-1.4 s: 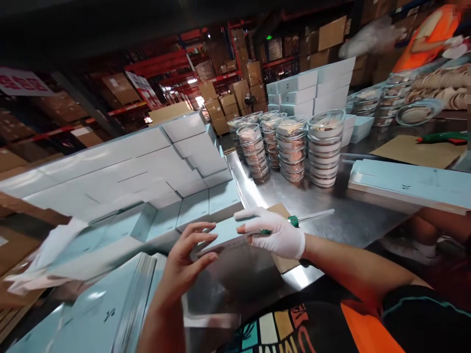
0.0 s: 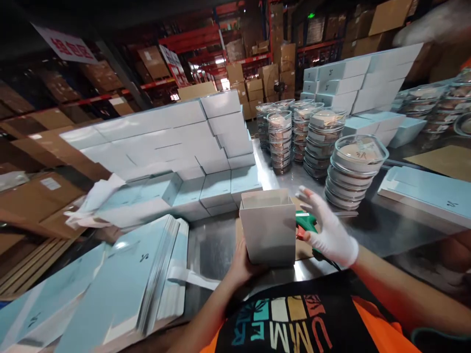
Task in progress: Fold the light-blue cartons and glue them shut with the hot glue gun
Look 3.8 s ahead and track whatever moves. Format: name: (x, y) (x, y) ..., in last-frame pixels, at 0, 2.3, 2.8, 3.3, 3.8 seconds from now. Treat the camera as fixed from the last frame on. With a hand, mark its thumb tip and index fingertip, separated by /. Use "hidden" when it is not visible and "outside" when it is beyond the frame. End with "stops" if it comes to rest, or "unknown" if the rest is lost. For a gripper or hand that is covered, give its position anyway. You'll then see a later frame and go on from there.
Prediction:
green hot glue gun: (308, 225) (274, 225) (302, 211) (301, 218) (301, 218)
right hand: (296, 228)/(298, 184) (272, 238)/(275, 241) (295, 210)/(293, 221) (267, 210)/(263, 200) (267, 235)/(258, 229)

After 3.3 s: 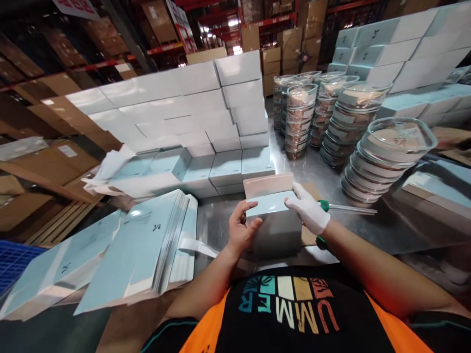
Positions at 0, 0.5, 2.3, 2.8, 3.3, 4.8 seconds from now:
light-blue carton: (274, 221) (267, 224) (194, 159) stops
light-blue carton: (134, 250) (134, 250) (134, 243) (241, 214) (268, 213) (262, 222)
left hand: (259, 218)/(254, 205) (259, 224)/(260, 215) (134, 240)/(104, 242) (195, 221)/(197, 222) (251, 234)/(260, 205) (245, 209)/(236, 193)
right hand: (284, 195)/(279, 184) (283, 220)/(273, 214) (269, 240)/(264, 230) (266, 220)/(254, 202) (306, 211)/(284, 174) unknown

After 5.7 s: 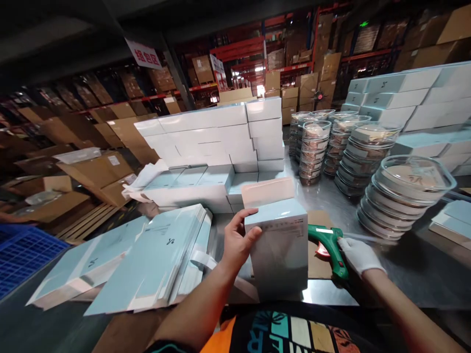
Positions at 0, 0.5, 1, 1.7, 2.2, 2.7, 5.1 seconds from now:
light-blue carton: (278, 247) (284, 243) (285, 238) (286, 207) (305, 238) (284, 247) (283, 245)
lidded glass food container: (412, 179) (412, 179) (412, 179) (412, 158) (329, 222) (285, 242) hidden
left hand: (261, 227)/(257, 212) (268, 234)/(256, 213) (287, 253)/(285, 229) (266, 236)/(251, 210) (280, 266)/(264, 235) unknown
right hand: (333, 226)/(330, 243) (295, 235)/(293, 210) (296, 248)/(290, 209) (410, 160)/(403, 161) (329, 209)/(325, 203) (304, 257)/(302, 228) (291, 219)/(285, 213)

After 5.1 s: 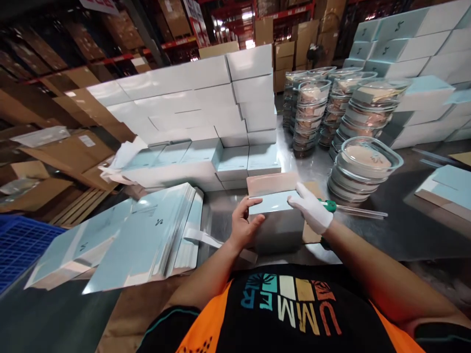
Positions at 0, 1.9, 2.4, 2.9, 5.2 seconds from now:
light-blue carton: (276, 218) (232, 147) stops
light-blue carton: (140, 238) (145, 222) (235, 217) (265, 206) (269, 218)
left hand: (263, 215)/(259, 201) (131, 209)/(100, 209) (196, 203)/(219, 196) (259, 210)/(223, 181) (262, 210)/(250, 196)
right hand: (284, 192)/(279, 187) (283, 205)/(281, 196) (271, 200)/(254, 179) (288, 194)/(271, 165) unknown

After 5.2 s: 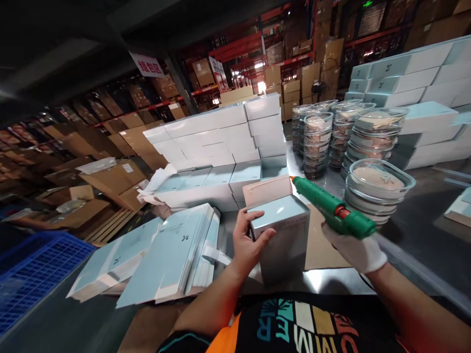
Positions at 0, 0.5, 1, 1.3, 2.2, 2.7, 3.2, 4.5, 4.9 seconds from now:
green hot glue gun: hidden (329, 237) (331, 233) (331, 233) (331, 233) (331, 233) (331, 233) (326, 228) (341, 223)
light-blue carton: (280, 235) (285, 241) (285, 240) (282, 231) (286, 205) (289, 206) (289, 225) (272, 233) (279, 235)
lidded glass food container: (379, 181) (379, 181) (379, 181) (379, 181) (376, 170) (377, 158) hidden hidden hidden
left hand: (273, 227)/(263, 215) (265, 226)/(260, 212) (271, 232)/(265, 216) (284, 247)/(279, 229) (267, 233)/(250, 209) (271, 235)/(254, 213) (274, 244)/(255, 220) (256, 230)/(251, 219) (269, 230)/(261, 219)

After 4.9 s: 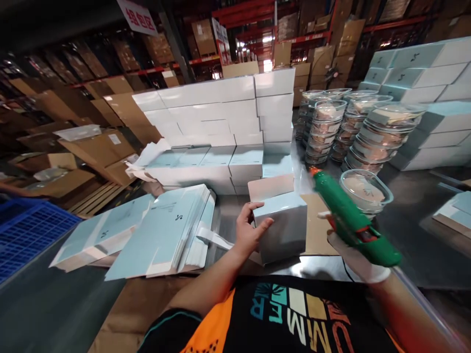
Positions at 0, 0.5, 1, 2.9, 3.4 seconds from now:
green hot glue gun: (350, 218) (338, 224) (329, 228) (339, 225) (339, 225)
light-blue carton: (281, 224) (285, 226) (285, 228) (280, 151) (280, 151)
light-blue carton: (158, 233) (158, 233) (158, 233) (191, 216) (264, 217)
left hand: (272, 218)/(263, 206) (281, 224)/(271, 210) (269, 219)/(263, 208) (169, 198)/(162, 200) (251, 216)/(245, 186)

